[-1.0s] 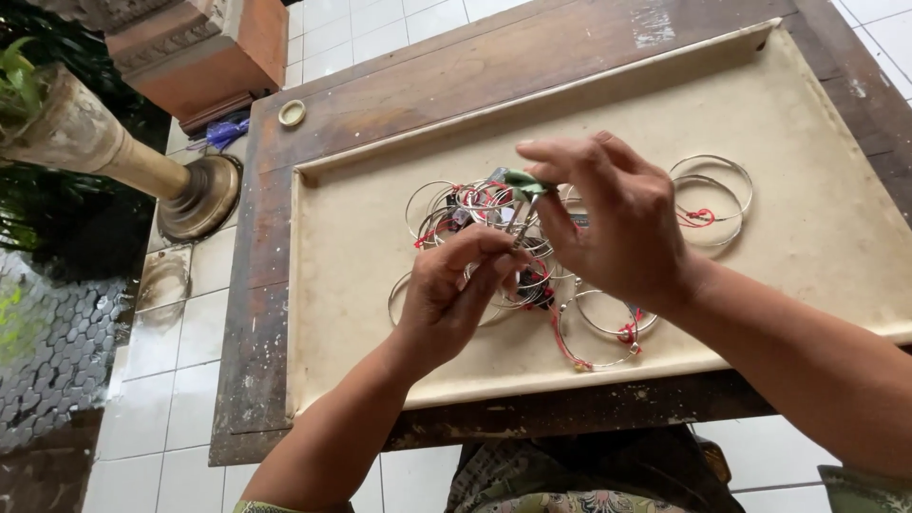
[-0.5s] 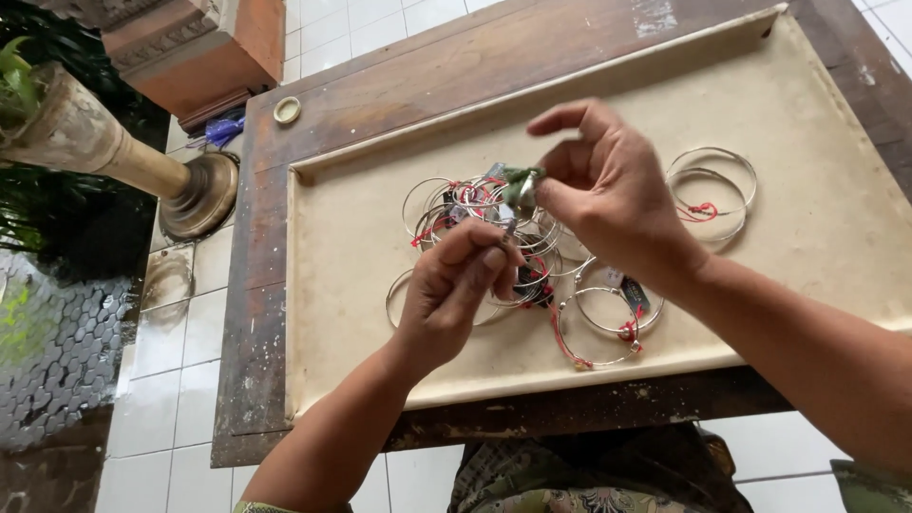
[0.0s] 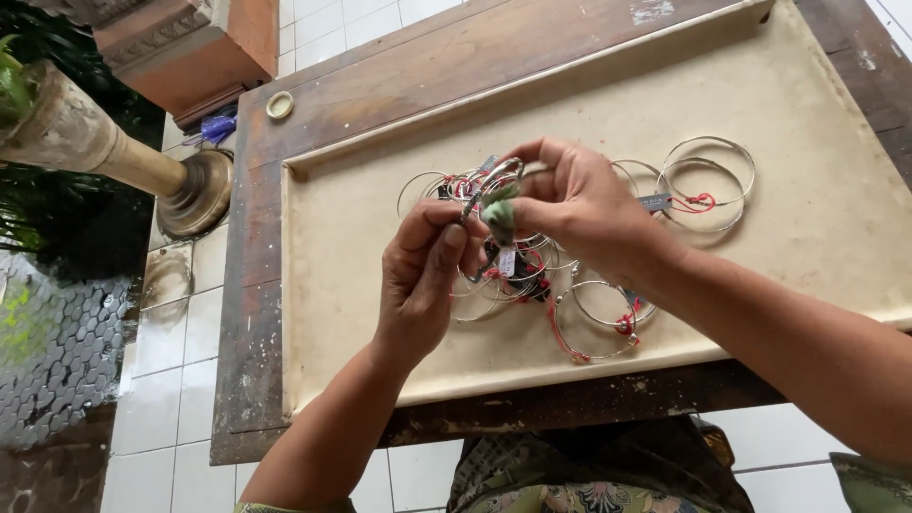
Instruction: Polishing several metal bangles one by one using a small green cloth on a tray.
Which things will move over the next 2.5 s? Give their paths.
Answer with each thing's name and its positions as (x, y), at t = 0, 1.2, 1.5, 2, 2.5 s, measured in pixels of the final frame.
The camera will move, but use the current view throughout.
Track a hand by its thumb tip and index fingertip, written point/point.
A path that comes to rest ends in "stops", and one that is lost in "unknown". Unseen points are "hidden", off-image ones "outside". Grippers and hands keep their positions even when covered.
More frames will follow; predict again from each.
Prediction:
small green cloth: (499, 214) (506, 202) (523, 180) (482, 238) (466, 237)
silver bangle with tags: (492, 197) (506, 202) (481, 190) (457, 202) (438, 201)
left hand: (454, 235)/(466, 219) (478, 247)/(497, 246) (435, 210)/(443, 186) (413, 195)/(443, 155) (408, 192)/(427, 157)
right hand: (497, 210)/(493, 170) (516, 198)/(505, 147) (520, 181)/(521, 116) (485, 246)/(477, 181) (483, 256)/(462, 223)

